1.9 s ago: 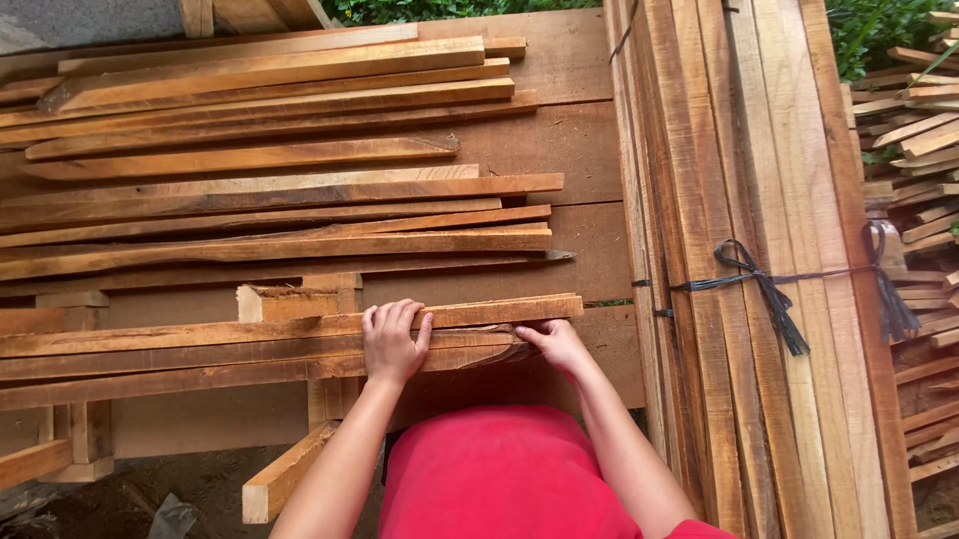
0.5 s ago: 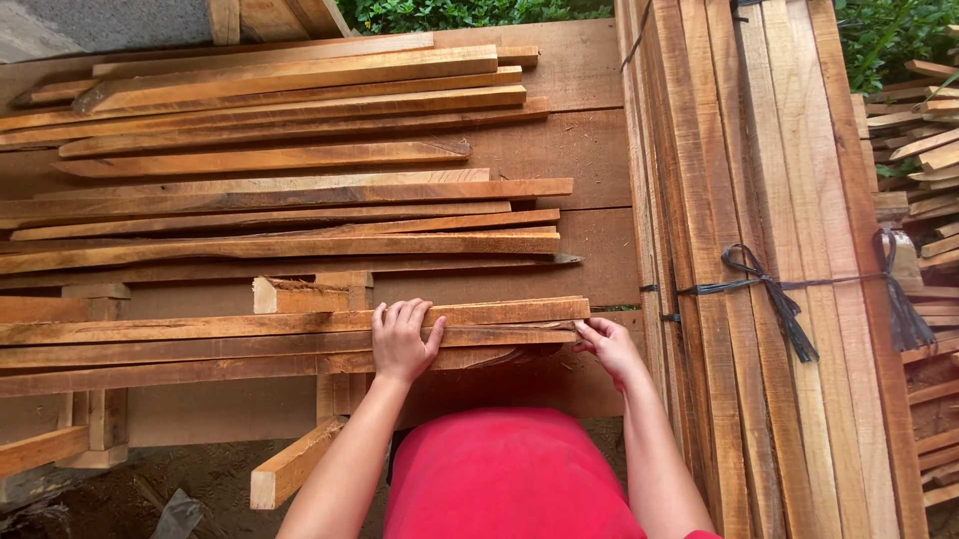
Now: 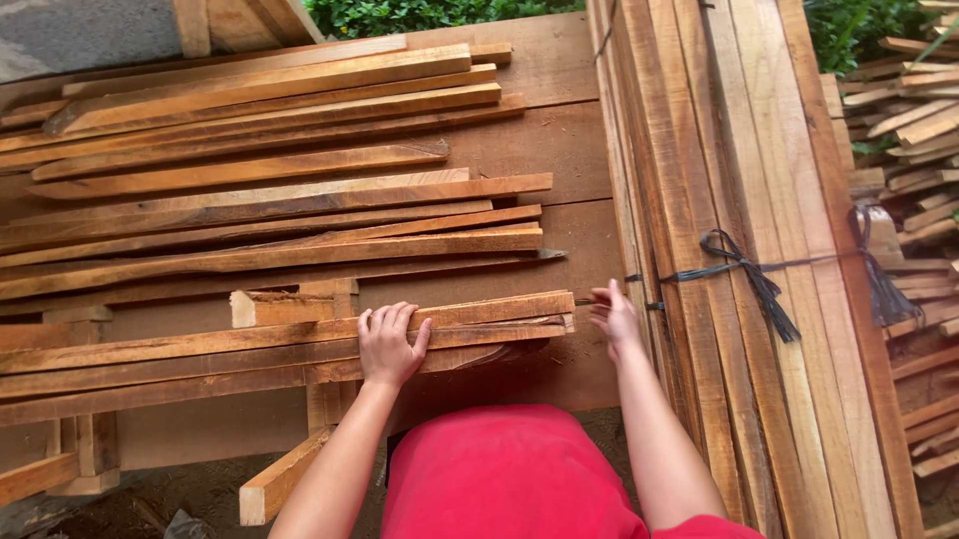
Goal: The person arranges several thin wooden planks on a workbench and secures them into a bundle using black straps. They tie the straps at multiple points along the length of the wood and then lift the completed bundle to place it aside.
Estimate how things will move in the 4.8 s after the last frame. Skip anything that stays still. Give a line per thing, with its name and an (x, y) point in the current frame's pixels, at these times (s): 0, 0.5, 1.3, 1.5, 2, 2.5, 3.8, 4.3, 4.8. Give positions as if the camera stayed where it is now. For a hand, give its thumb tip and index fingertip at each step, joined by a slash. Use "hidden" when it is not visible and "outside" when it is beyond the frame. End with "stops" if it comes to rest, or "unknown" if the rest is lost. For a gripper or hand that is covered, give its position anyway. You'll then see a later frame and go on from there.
right hand: (613, 278)/(592, 289) (598, 275)/(551, 280) (584, 268)/(557, 273) (573, 309)/(576, 300) (560, 341)/(554, 320) (596, 271)/(574, 274) (480, 348)/(492, 356) (499, 343)/(512, 349) (552, 333)/(564, 336)

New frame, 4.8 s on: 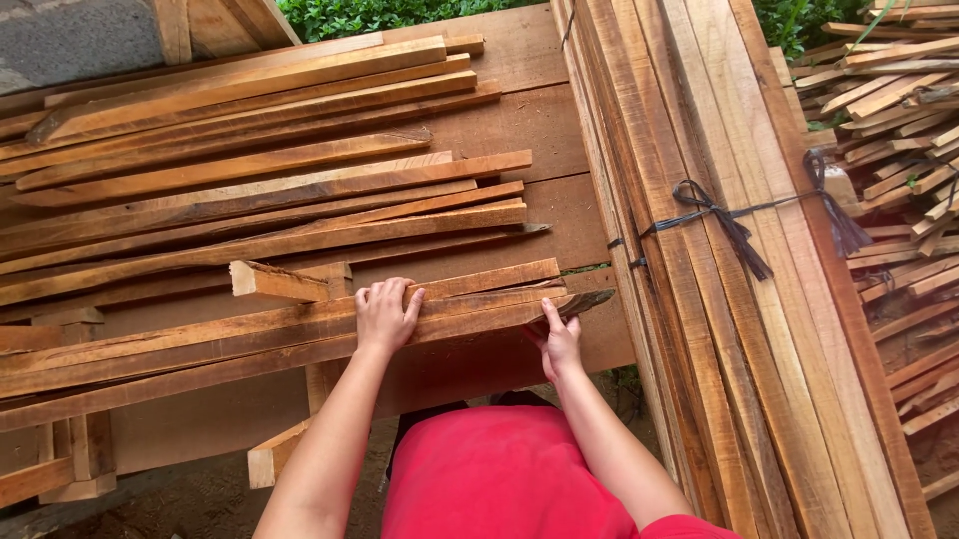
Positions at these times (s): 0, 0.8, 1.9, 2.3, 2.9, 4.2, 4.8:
right hand: (545, 301)/(556, 305) (605, 280)/(610, 281) (519, 332)/(534, 307) (550, 312)/(549, 303) (571, 255)/(562, 265) (531, 328)/(542, 313) (561, 318)/(576, 309)

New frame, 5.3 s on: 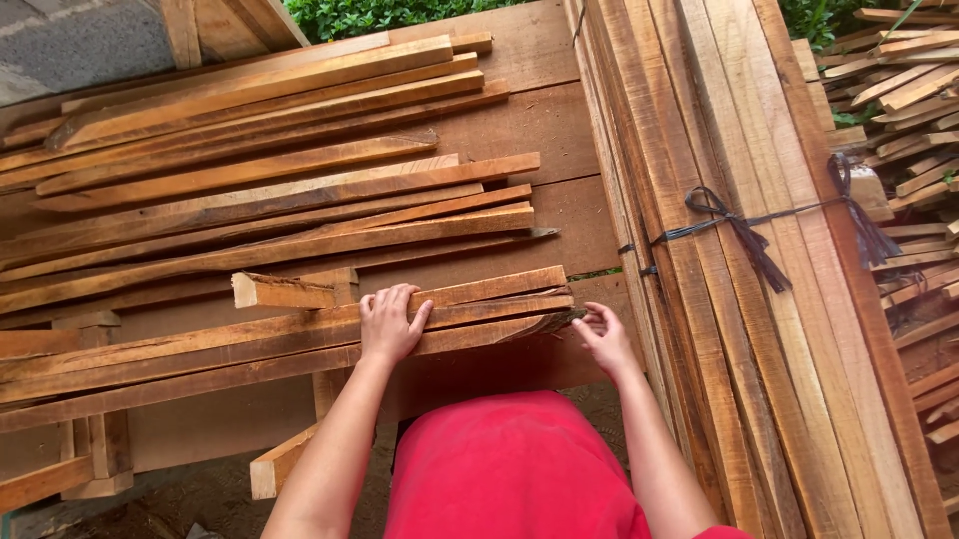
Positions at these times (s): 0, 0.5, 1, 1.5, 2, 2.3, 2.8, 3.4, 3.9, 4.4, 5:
bunch of thin wooden planks: (282, 346) (284, 343) (287, 346) (282, 349) (290, 348) (288, 348) (287, 348) (289, 347) (291, 347) (280, 343) (231, 349)
left hand: (428, 304)/(417, 291) (446, 350)/(425, 284) (419, 360)/(426, 288) (420, 361)/(424, 288) (423, 360)/(426, 287) (421, 358)/(426, 286) (420, 360)/(427, 286) (422, 359)/(429, 285) (419, 358)/(427, 287) (418, 355)/(425, 284) (374, 345)/(373, 299)
right hand: (575, 322)/(589, 304) (576, 315)/(582, 312) (576, 300)/(569, 315) (589, 251)/(557, 257) (511, 327)/(524, 300) (474, 344)/(475, 316) (505, 337)/(508, 312) (595, 252)/(567, 261) (559, 256)/(545, 259) (456, 324)/(460, 283) (442, 358)/(433, 285)

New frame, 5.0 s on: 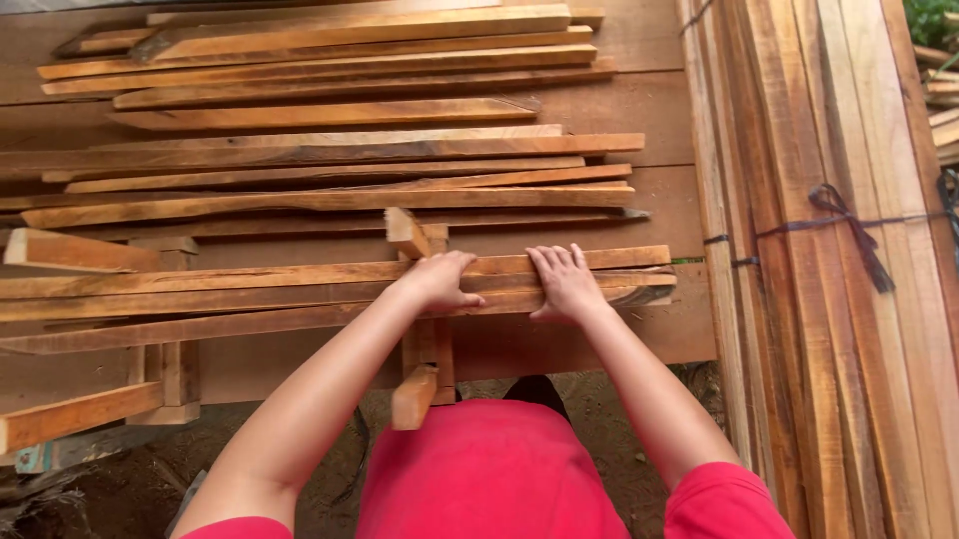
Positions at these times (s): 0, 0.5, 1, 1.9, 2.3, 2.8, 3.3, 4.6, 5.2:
bunch of thin wooden planks: (330, 293) (321, 297) (323, 299) (269, 303) (262, 301) (268, 306) (273, 307) (254, 315) (206, 313)
left hand: (481, 300)/(475, 256) (386, 323)/(387, 270) (382, 328)/(390, 271) (274, 341)/(256, 271) (252, 326)/(253, 276) (251, 327)/(262, 278) (244, 327)/(242, 285) (264, 314)/(282, 306) (201, 311)/(229, 303)
right hand: (534, 321)/(531, 248) (542, 321)/(539, 246) (544, 322)/(541, 251) (289, 328)/(283, 251) (304, 342)/(275, 264) (303, 343)/(280, 268) (337, 336)/(304, 279) (255, 295)/(305, 285) (210, 294)/(271, 282)

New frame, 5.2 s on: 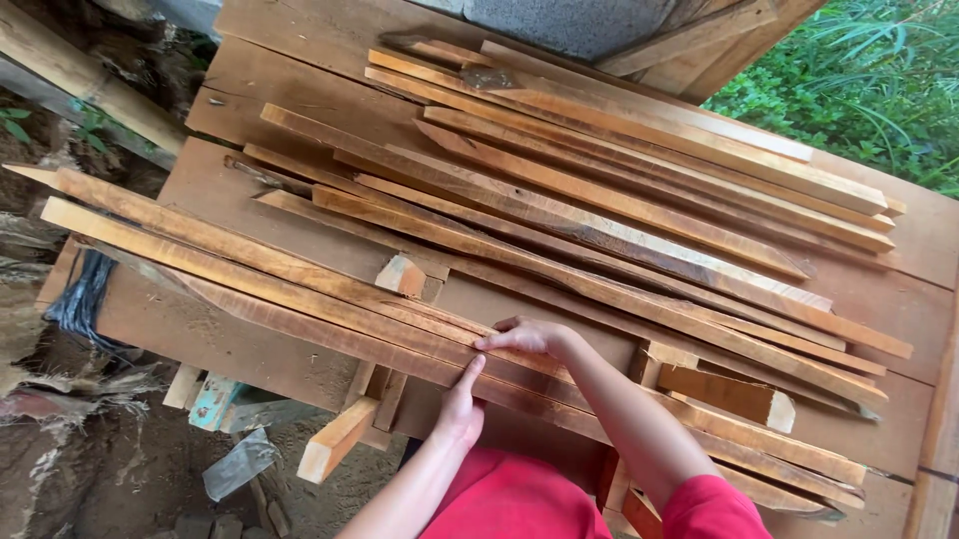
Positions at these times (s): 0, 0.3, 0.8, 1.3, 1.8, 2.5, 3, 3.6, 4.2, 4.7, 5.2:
bunch of thin wooden planks: (457, 352) (448, 351) (448, 350) (472, 376) (475, 373) (471, 367) (461, 351) (443, 345) (445, 376) (423, 368) (392, 356)
left hand: (475, 362)/(484, 353) (458, 335)/(448, 347) (450, 336)/(448, 342) (487, 405)/(476, 406) (458, 380)/(506, 336) (498, 401)/(489, 374) (447, 324)/(438, 347) (452, 327)/(435, 348) (453, 360)/(450, 349) (372, 350)/(368, 295) (372, 354)/(366, 300)
right hand: (482, 344)/(498, 330) (454, 339)/(470, 333) (468, 369)/(494, 314) (508, 416)/(531, 344) (516, 419)/(542, 347) (514, 417)/(541, 346) (477, 361)/(503, 332) (467, 354)/(492, 339) (465, 379)/(472, 343) (396, 374)/(428, 327) (402, 367)/(430, 321)

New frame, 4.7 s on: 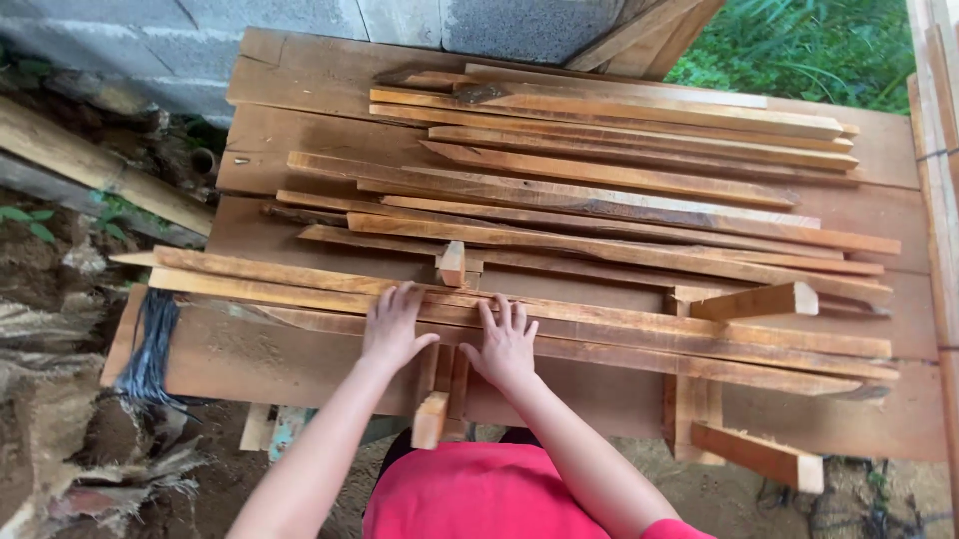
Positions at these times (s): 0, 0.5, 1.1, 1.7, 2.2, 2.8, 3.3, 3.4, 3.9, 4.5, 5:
bunch of thin wooden planks: (502, 320) (485, 321) (493, 323) (483, 322) (439, 305) (440, 304) (441, 308) (441, 308) (441, 308) (441, 308) (447, 300)
single black strap: hidden hidden hidden hidden hidden hidden hidden hidden (164, 301) (416, 337) (413, 353)
left hand: (435, 339)/(422, 289) (437, 342)/(420, 295) (436, 343)/(419, 293) (391, 338)/(389, 295) (278, 318)/(266, 278) (148, 347)/(134, 345) (166, 348)/(162, 349) (161, 347)/(159, 350) (191, 354)/(198, 354) (315, 328)/(322, 335) (327, 325)/(368, 310)
right hand: (464, 352)/(483, 304) (466, 349)/(482, 301) (463, 351)/(482, 302) (448, 353)/(464, 303) (287, 318)/(297, 272) (288, 320)/(299, 274) (210, 314)/(219, 280) (162, 338)/(170, 310) (167, 323)/(169, 317) (375, 242)/(373, 241) (335, 263)/(382, 277)

